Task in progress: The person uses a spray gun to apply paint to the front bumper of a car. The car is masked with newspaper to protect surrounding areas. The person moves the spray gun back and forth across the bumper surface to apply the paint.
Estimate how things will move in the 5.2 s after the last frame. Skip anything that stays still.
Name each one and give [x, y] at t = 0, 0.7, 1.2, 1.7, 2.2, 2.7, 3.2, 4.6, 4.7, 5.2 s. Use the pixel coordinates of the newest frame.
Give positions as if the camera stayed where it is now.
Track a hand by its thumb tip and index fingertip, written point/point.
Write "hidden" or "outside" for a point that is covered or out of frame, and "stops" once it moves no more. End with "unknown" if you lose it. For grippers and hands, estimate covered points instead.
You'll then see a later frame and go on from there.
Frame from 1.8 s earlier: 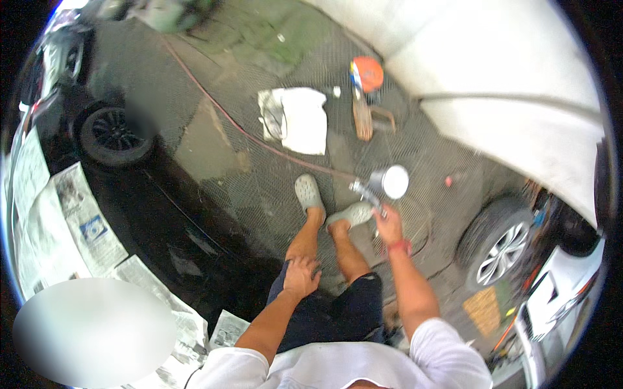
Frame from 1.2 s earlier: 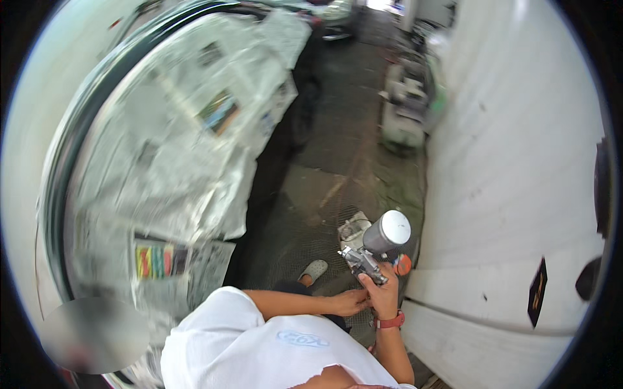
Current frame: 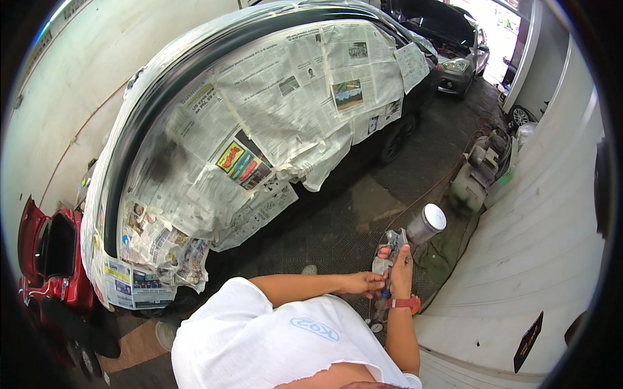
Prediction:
metal spray gun with paint cup and air hose: [403, 240] [434, 202] [251, 63] [163, 79] [149, 74] [176, 46] [202, 34] [249, 184] [273, 194] [315, 242]
left hand: [384, 285]/[388, 289] [316, 276]/[303, 280] [231, 125]/[217, 107] [186, 119]/[167, 110] [183, 122]/[163, 116] [189, 118]/[171, 111] [189, 133]/[180, 119] [254, 236]/[260, 231] [268, 244]/[275, 240] [314, 266]/[316, 266]
right hand: [408, 245]/[392, 244] [438, 205]/[426, 205] [249, 47]/[251, 57] [155, 71]/[167, 85] [140, 66]/[156, 83] [165, 41]/[184, 55] [192, 29]/[208, 41] [233, 197]/[250, 184] [256, 209]/[277, 194] [321, 256]/[327, 249]

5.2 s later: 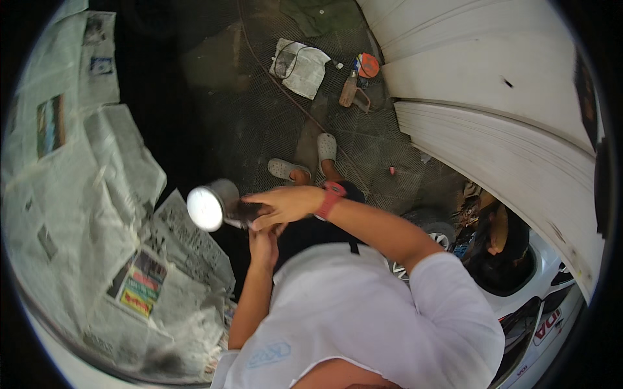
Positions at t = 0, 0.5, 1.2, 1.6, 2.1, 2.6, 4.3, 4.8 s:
metal spray gun with paint cup and air hose: [234, 209] [257, 202] [265, 199] [273, 193] [284, 196] [291, 234] [406, 253] [391, 291]
brown tool with loop handle: [351, 92] [351, 92] [338, 113] [343, 94] [342, 102] stops
left hand: [268, 215]/[268, 207] [278, 207]/[278, 205] [288, 202]/[287, 203] [291, 200]/[289, 200] [299, 209]/[299, 204] [307, 249]/[309, 237] unknown
right hand: [257, 221]/[248, 191] [363, 123]/[372, 113] [344, 129]/[344, 121] [342, 117]/[342, 109] [303, 220]/[300, 187] [301, 266]/[298, 230] [398, 271]/[396, 248] [398, 314]/[378, 273]

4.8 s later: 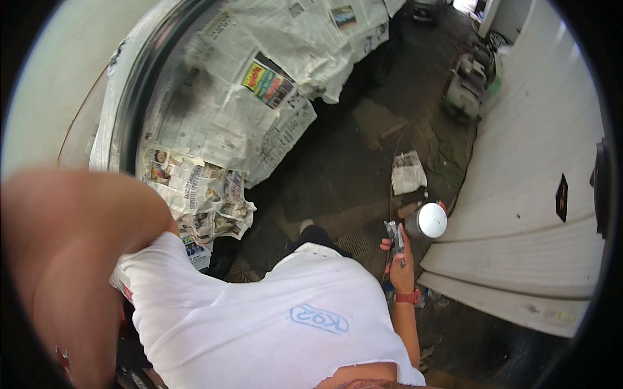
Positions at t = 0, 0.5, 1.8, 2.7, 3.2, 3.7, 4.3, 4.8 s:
metal spray gun with paint cup and air hose: [407, 231] [291, 135] [166, 99] [136, 87] [174, 25] outside outside outside
right hand: [399, 255]/[400, 225] [296, 145]/[291, 129] [159, 84]/[165, 94] [128, 76]/[138, 90] [167, 15]/[175, 37] outside outside outside

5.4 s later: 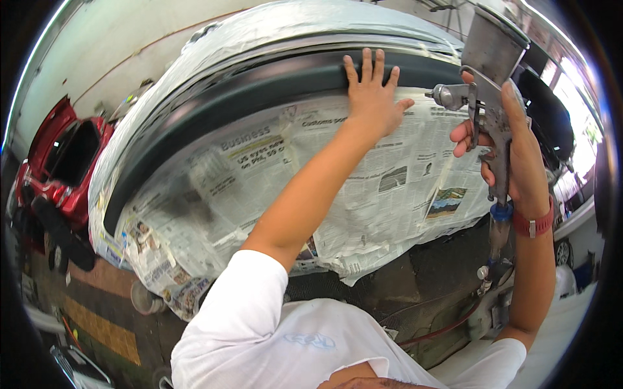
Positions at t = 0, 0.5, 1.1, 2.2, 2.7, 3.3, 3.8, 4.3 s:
metal spray gun with paint cup and air hose: [484, 97] [403, 120] [403, 123] [236, 122] [170, 141] [156, 156] [139, 169] [139, 169]
left hand: [410, 100]/[395, 65] [220, 132]/[198, 108] [328, 118]/[294, 87] [147, 192]/[138, 190] [205, 148]/[183, 124] [121, 201]/[114, 198] [154, 194]/[138, 181] [144, 201]/[133, 193]
right hand: [509, 81]/[465, 80] [425, 82]/[370, 88] [438, 97]/[378, 99] [234, 85]/[230, 108] [154, 116]/[172, 133] [139, 138]/[162, 147] [119, 154]/[147, 159] [117, 156]/[150, 161]

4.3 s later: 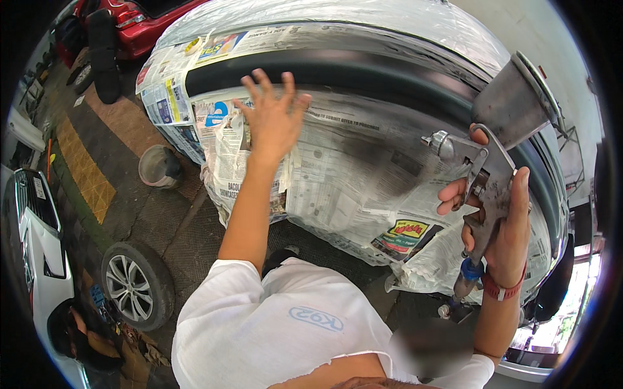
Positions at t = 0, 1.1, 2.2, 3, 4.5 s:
metal spray gun with paint cup and air hose: [492, 160] [520, 189] [507, 171] [510, 163] [551, 306]
left hand: [305, 99]/[287, 75] [275, 77]/[255, 60] [366, 107]/[354, 73] [355, 82]/[342, 52] [538, 199]/[545, 160]
right hand: [529, 163]/[472, 139] [553, 194]/[507, 160] [545, 174]/[496, 145] [547, 162]/[492, 137] [560, 320]/[557, 283]

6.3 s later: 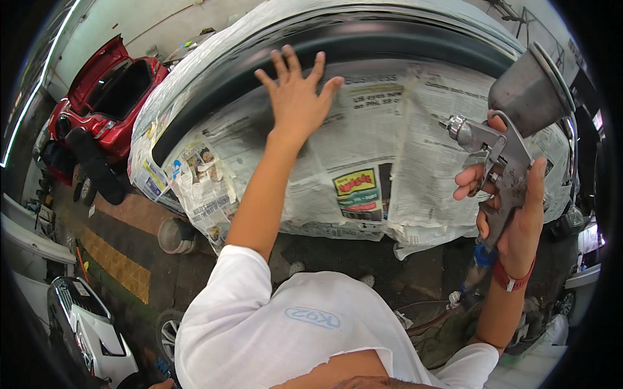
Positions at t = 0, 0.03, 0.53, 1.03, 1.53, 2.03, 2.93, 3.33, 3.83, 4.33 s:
metal spray gun with paint cup and air hose: [506, 148] [499, 147] [312, 128] [256, 249] [258, 324] [214, 291] [151, 130] [149, 107] [136, 130] [154, 88]
left hand: [342, 82]/[323, 53] [325, 85]/[307, 57] [208, 122]/[196, 112] [268, 241]/[288, 227] [260, 344]/[260, 344] [239, 328]/[237, 326] [192, 223]/[195, 223] [183, 214]/[188, 218] [170, 223]/[172, 221] [181, 200]/[190, 206]
right hand: [544, 152]/[488, 122] [537, 148]/[480, 119] [326, 112]/[312, 102] [245, 283]/[274, 218] [251, 337]/[265, 299] [202, 307]/[226, 271] [135, 119]/[166, 137] [130, 99]/[168, 120] [123, 119]/[147, 147] [135, 70]/[177, 94]

